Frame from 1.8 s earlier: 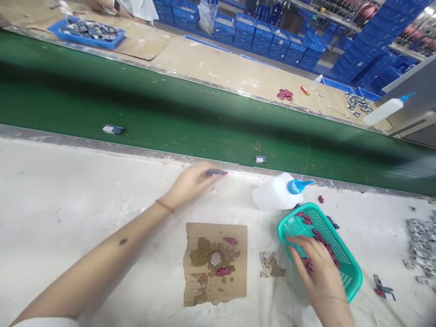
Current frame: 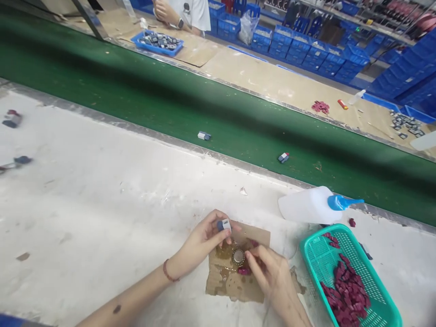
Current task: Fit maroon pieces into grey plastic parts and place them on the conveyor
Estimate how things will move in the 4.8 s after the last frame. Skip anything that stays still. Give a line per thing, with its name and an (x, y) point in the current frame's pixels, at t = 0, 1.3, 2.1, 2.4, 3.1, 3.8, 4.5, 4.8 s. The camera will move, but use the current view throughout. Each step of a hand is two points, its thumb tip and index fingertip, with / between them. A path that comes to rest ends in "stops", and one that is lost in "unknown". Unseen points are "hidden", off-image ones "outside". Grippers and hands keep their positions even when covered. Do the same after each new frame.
grey plastic part: (224, 225) (231, 240) (248, 144) (272, 153) stops
grey plastic part: (204, 136) (204, 136) (204, 136) (273, 161) (292, 198) (235, 226) (231, 225) (231, 229)
maroon plastic piece: (248, 254) (242, 243) (257, 143) (267, 149) stops
maroon plastic piece: hidden hidden hidden hidden (352, 285) (240, 250) (243, 235) (240, 233)
left hand: (234, 228)/(231, 225) (235, 244)/(237, 244) (229, 142)/(226, 137) (260, 157)/(260, 151) (268, 186)/(262, 193) (237, 234)/(238, 228) (235, 231)/(234, 225) (234, 236)/(231, 231)
right hand: (248, 252)/(250, 269) (243, 240)/(239, 246) (352, 282)/(344, 267) (344, 272)/(335, 267) (320, 270)/(306, 263) (238, 255)/(238, 271) (247, 249)/(246, 250) (246, 249)/(243, 250)

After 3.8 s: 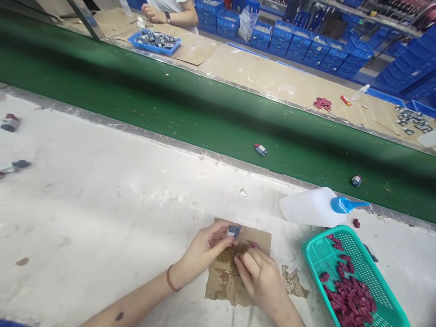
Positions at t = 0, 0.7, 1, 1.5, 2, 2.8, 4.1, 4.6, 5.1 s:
grey plastic part: (233, 232) (231, 235) (232, 240) (231, 241) (230, 243) (253, 246) (306, 172) stops
grey plastic part: (371, 253) (371, 253) (371, 253) (371, 253) (371, 253) (371, 253) (376, 263) (303, 294) (243, 253)
maroon plastic piece: (238, 257) (240, 245) (237, 244) (236, 244) (242, 246) (285, 260) (310, 178) stops
left hand: (237, 237)/(238, 231) (234, 235)/(233, 227) (233, 240)/(231, 234) (234, 241)/(230, 237) (236, 247)/(229, 239) (257, 250)/(243, 239) (265, 242)/(277, 249) (301, 300)/(303, 282) (257, 247)/(247, 235)
right hand: (238, 258)/(238, 275) (247, 253)/(246, 254) (245, 253)/(242, 255) (243, 252)/(242, 255) (246, 246)/(248, 253) (273, 266)/(265, 264) (366, 262)/(367, 258) (296, 302)/(299, 278) (345, 260)/(333, 249)

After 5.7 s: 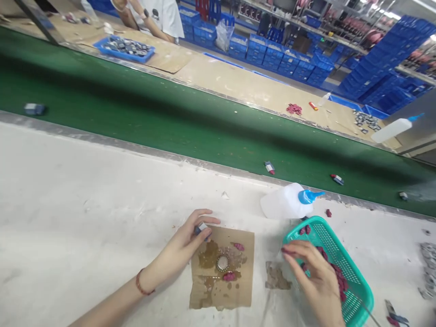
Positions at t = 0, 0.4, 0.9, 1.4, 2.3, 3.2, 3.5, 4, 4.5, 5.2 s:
grey plastic part: (202, 229) (198, 225) (202, 222) (210, 234) (215, 246) (217, 246) (217, 247) (219, 248) (221, 254) (216, 158)
maroon plastic piece: (285, 250) (227, 256) (219, 259) (228, 252) (226, 248) (227, 248) (227, 249) (228, 248) (230, 254) (224, 157)
left hand: (214, 226)/(211, 216) (210, 222)/(206, 216) (214, 224)/(210, 222) (216, 242)/(219, 230) (216, 249)/(228, 241) (218, 254)/(228, 239) (218, 255)/(231, 240) (219, 256)/(230, 243) (220, 261)/(231, 246) (211, 162)/(213, 152)
right hand: (286, 254)/(282, 254) (229, 257)/(222, 258) (226, 259)/(220, 271) (234, 253)/(234, 257) (233, 251)/(232, 255) (233, 242)/(233, 254) (234, 244)/(234, 255) (230, 242)/(234, 256) (231, 247)/(230, 261) (303, 264)/(297, 262)

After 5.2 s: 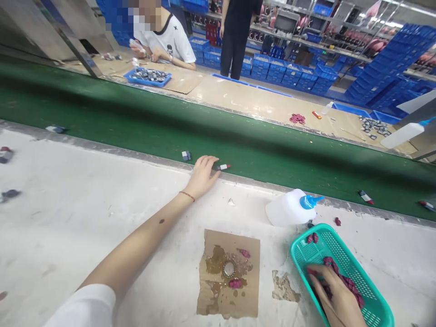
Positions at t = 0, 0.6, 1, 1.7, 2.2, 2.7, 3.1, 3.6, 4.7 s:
grey plastic part: (221, 167) (332, 190) stops
grey plastic part: (186, 155) (188, 162) (197, 214) (208, 231) (216, 242) (219, 248) (221, 252) (224, 256) (226, 241)
maroon plastic piece: (229, 165) (337, 189) stops
maroon plastic piece: hidden (243, 259) (223, 264) (222, 263) (235, 250) (230, 251) (229, 255) (230, 259) (235, 242)
left hand: (218, 171)/(220, 161) (194, 156)/(199, 157) (213, 209)/(212, 205) (222, 240)/(221, 231) (221, 253)/(231, 235) (221, 258)/(233, 249) (223, 262)/(235, 253) (223, 267)/(235, 259) (223, 251)/(232, 239)
right hand: (310, 275)/(305, 272) (250, 259)/(245, 264) (232, 265)/(226, 271) (232, 265)/(225, 274) (244, 250)/(242, 253) (241, 257)/(237, 261) (237, 260)/(234, 265) (235, 267)/(228, 275) (287, 248)/(278, 247)

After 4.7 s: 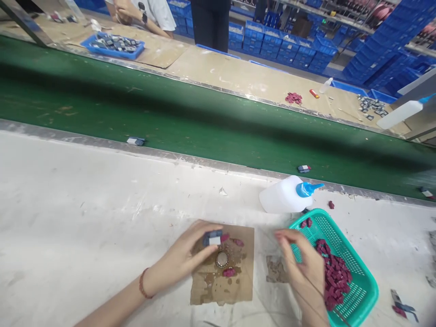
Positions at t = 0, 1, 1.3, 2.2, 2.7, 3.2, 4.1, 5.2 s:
grey plastic part: (213, 238) (344, 178) stops
grey plastic part: (136, 141) (157, 143) (170, 161) (206, 222) (210, 229) (214, 234) (223, 246) (221, 165)
maroon plastic piece: (225, 237) (344, 173) stops
maroon plastic piece: hidden (309, 226) (305, 233) (224, 255) (210, 254) (226, 249) (224, 243) (225, 164)
left hand: (215, 243)/(224, 230) (165, 145)/(166, 141) (169, 149)/(177, 154) (214, 224)/(213, 216) (216, 234)/(216, 224) (216, 239)/(225, 227) (224, 252)/(235, 238) (221, 170)/(224, 161)
right hand: (282, 236)/(273, 235) (305, 225)/(301, 225) (303, 230)/(300, 226) (232, 249)/(230, 260) (220, 252)/(219, 269) (236, 241)/(235, 253) (231, 239)/(231, 252) (255, 230)/(250, 225)

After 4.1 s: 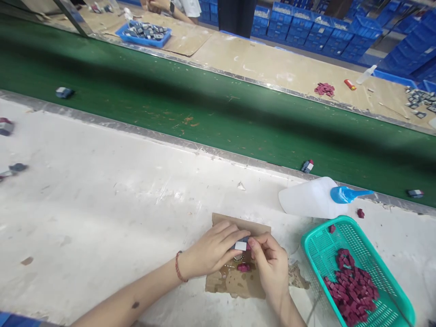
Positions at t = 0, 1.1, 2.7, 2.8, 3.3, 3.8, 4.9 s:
grey plastic part: (240, 243) (240, 160) (262, 155) stops
grey plastic part: (64, 93) (64, 93) hidden (133, 111) (167, 119) (219, 211) (208, 211)
maroon plastic piece: (249, 245) (255, 160) (282, 146) stops
maroon plastic piece: hidden hidden (337, 259) (336, 259) (337, 260) (253, 243) (257, 244)
left hand: (241, 249)/(252, 237) (241, 165)/(245, 156) unknown
right hand: (249, 238)/(248, 251) (274, 233)/(269, 225) (338, 263)/(332, 259) (337, 263)/(331, 258) (338, 261)/(329, 249) (257, 247)/(254, 249) (260, 245)/(260, 244)

